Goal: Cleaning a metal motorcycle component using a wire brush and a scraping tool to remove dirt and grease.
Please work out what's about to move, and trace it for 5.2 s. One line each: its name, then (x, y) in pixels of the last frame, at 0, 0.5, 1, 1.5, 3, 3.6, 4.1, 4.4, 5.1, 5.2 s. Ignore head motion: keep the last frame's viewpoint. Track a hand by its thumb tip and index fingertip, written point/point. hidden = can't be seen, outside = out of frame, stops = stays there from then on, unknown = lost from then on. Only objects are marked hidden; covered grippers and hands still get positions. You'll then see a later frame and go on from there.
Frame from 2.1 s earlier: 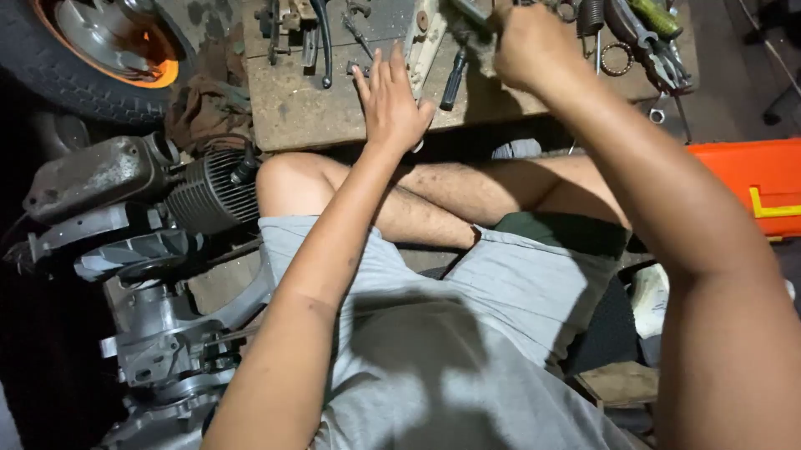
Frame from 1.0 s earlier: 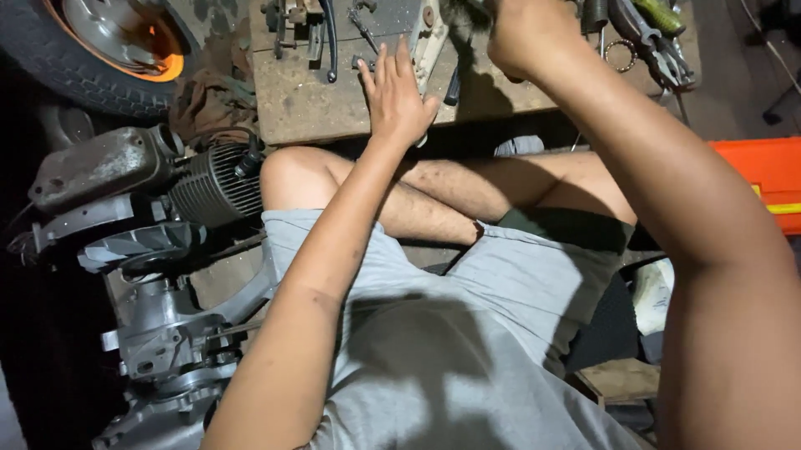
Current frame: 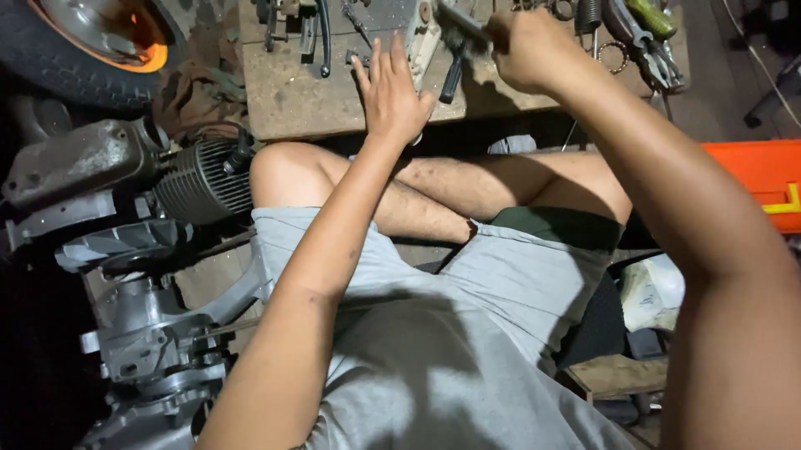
wire brush with red handle: (474, 32) (498, 10) (479, 42) (486, 29) (492, 34) (470, 65) (496, 43) (465, 63) (460, 69) (459, 61)
long pale metal motorcycle bracket: (422, 44) (423, 44) (420, 48) (422, 46) (418, 49) (418, 55) (419, 59) (421, 54) (421, 53) (422, 61)
left hand: (420, 94)/(392, 37) (426, 93)/(396, 39) (423, 93)/(395, 38) (422, 94)/(395, 38) (424, 91)/(394, 35) (429, 91)/(398, 37) (425, 98)/(395, 46) (426, 100)/(396, 46) (429, 95)/(397, 55) (433, 97)/(396, 52)
right hand: (506, 49)/(495, 39) (527, 28)/(520, 19) (517, 64)/(502, 46) (531, 44)/(518, 29) (524, 48)/(513, 34) (504, 86)/(496, 65) (504, 61)/(508, 39) (480, 90)/(484, 73) (474, 87)/(474, 75) (473, 84)/(476, 62)

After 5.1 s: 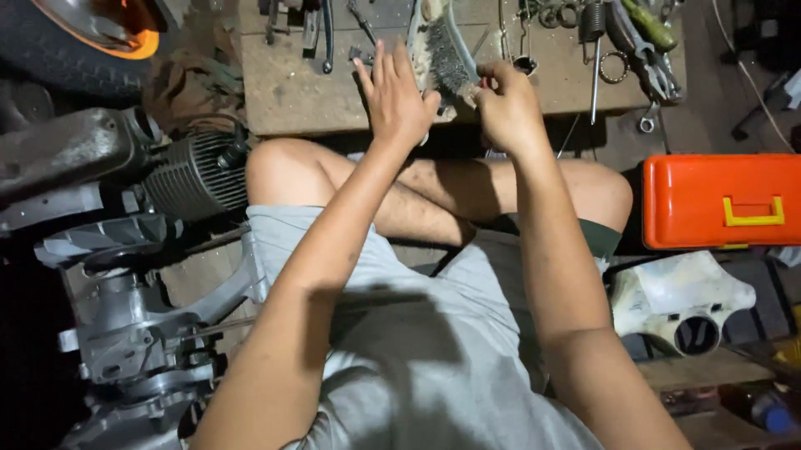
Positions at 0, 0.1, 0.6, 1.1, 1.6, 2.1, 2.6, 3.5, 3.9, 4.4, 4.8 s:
wire brush with red handle: (464, 69) (463, 60) (474, 56) (485, 60) (475, 77) (489, 54) (477, 74) (464, 88) (468, 70) (461, 83) (467, 68)
right hand: (477, 89)/(477, 76) (476, 85)/(480, 62) (495, 81)/(492, 64) (526, 84)/(512, 62) (508, 93)/(505, 73) (511, 80)/(510, 61) (501, 102)/(501, 88) (488, 114)/(486, 102) (489, 100)/(492, 85) (486, 114)/(489, 105) (500, 85)/(501, 70)

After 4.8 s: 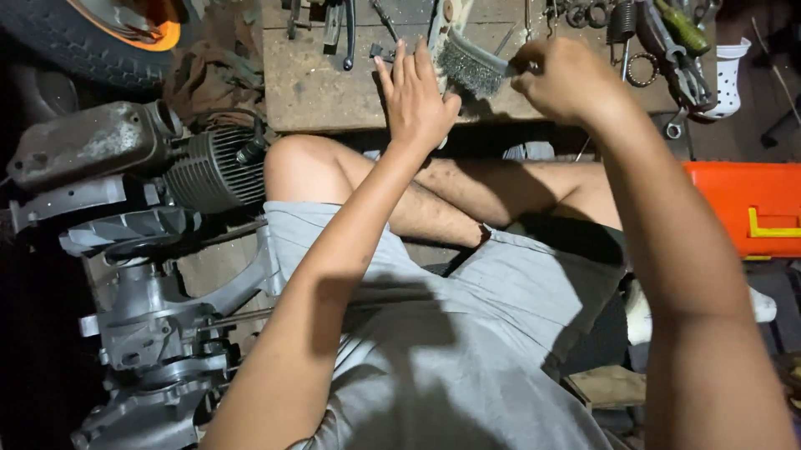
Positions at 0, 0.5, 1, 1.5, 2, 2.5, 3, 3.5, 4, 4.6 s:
wire brush with red handle: (488, 65) (526, 25) (494, 58) (481, 70) (539, 54) (548, 74) (521, 51) outside (464, 50) (460, 52)
left hand: (447, 95)/(418, 41) (447, 93)/(418, 38) (447, 96)/(416, 39) (446, 96)/(416, 40) (443, 96)/(417, 41) (407, 84)/(415, 38) (431, 82)/(407, 52) (435, 82)/(406, 54) (431, 81)/(403, 66) (433, 77)/(404, 63)
right hand: (522, 83)/(523, 67) (554, 50)/(550, 34) (524, 84)/(527, 68) (502, 101)/(505, 89) (534, 98)/(541, 76) (544, 114)/(555, 93) (523, 101)/(536, 68) (532, 36)/outside (501, 95)/(482, 54) (490, 102)/(477, 58)

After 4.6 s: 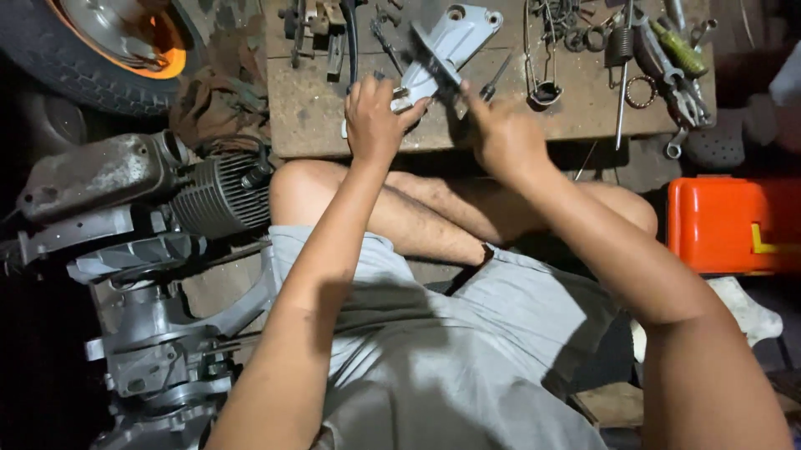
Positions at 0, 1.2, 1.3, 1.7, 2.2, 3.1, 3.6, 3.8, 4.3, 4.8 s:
wire brush with red handle: (451, 75) (510, 37) (508, 30) (472, 32) hidden hidden (586, 15) (530, 62) (506, 68) (513, 71)
long pale metal motorcycle bracket: (425, 70) (427, 68) (429, 63) (427, 67) (424, 65) (429, 62) (426, 67) (431, 61) (420, 54) (404, 58)
left hand: (424, 99)/(395, 87) (420, 99)/(394, 84) (420, 98)/(394, 82) (420, 98)/(394, 83) (424, 93)/(397, 80) (421, 91)/(394, 78) (419, 96)/(392, 84) (424, 91)/(393, 79) (396, 67)/(382, 63) (400, 116)/(372, 63)
right hand: (482, 123)/(467, 81) (525, 62)/(525, 36) (516, 72)/(519, 36) (496, 60)/(487, 28) (512, 60)/(513, 38) (575, 34)/(580, 17) (572, 28)/(580, 15) (522, 98)/(537, 75) (509, 117)/(521, 87) (512, 116)/(524, 88)

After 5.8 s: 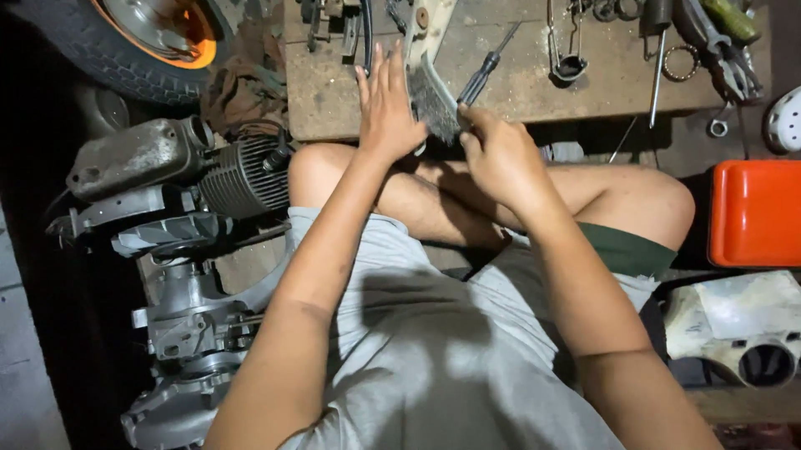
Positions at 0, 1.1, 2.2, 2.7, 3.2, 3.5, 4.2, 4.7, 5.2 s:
wire brush with red handle: (442, 103) (451, 91) (457, 63) (452, 65) (460, 50) (461, 54) (470, 61) (465, 92) (533, 59)
long pale metal motorcycle bracket: (421, 50) (428, 58) (430, 58) (432, 37) (437, 32) (440, 35) (440, 26) (440, 33) (447, 36)
left hand: (424, 112)/(394, 45) (439, 130)/(408, 42) (447, 124)/(409, 46) (447, 117)/(406, 37) (446, 124)/(416, 34) (448, 126)/(417, 36) (450, 124)/(418, 33) (448, 127)/(418, 37) (456, 133)/(421, 39)
right hand: (473, 140)/(467, 111) (472, 133)/(472, 107) (464, 98)/(473, 66) (459, 111)/(466, 78) (461, 99)/(479, 60) (462, 109)/(475, 73) (476, 94)/(485, 71) (476, 122)/(479, 97) (531, 98)/(542, 80)

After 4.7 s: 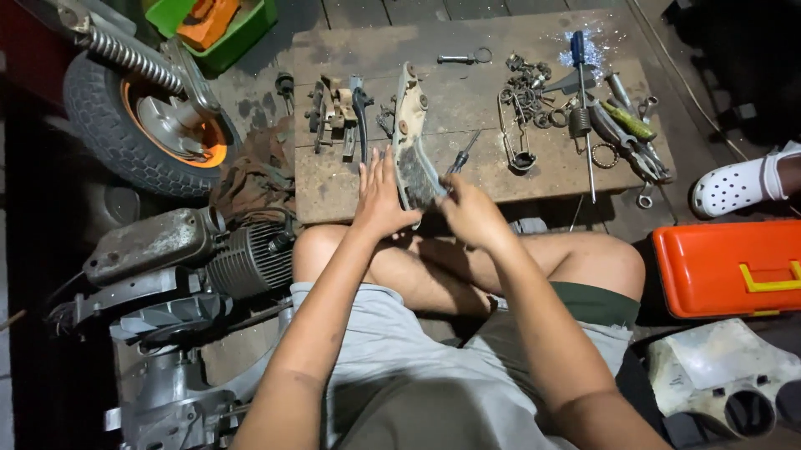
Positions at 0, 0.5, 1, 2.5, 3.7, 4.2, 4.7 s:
wire brush with red handle: (429, 179) (476, 155) (504, 147) stops
small black-handled screwdriver: (463, 155) (463, 155) (463, 155) (434, 156) (436, 157) (441, 156) (444, 155)
left hand: (418, 209)/(389, 145) (425, 213)/(391, 146) (413, 191)/(382, 147) (420, 189)/(398, 146) (423, 198)/(400, 150) stops
right hand: (441, 200)/(440, 184) (480, 183)/(486, 171) (499, 182)/(515, 166) (442, 171)/(444, 160) (442, 170)/(448, 161) (444, 168)/(449, 162) (448, 170)/(453, 156)

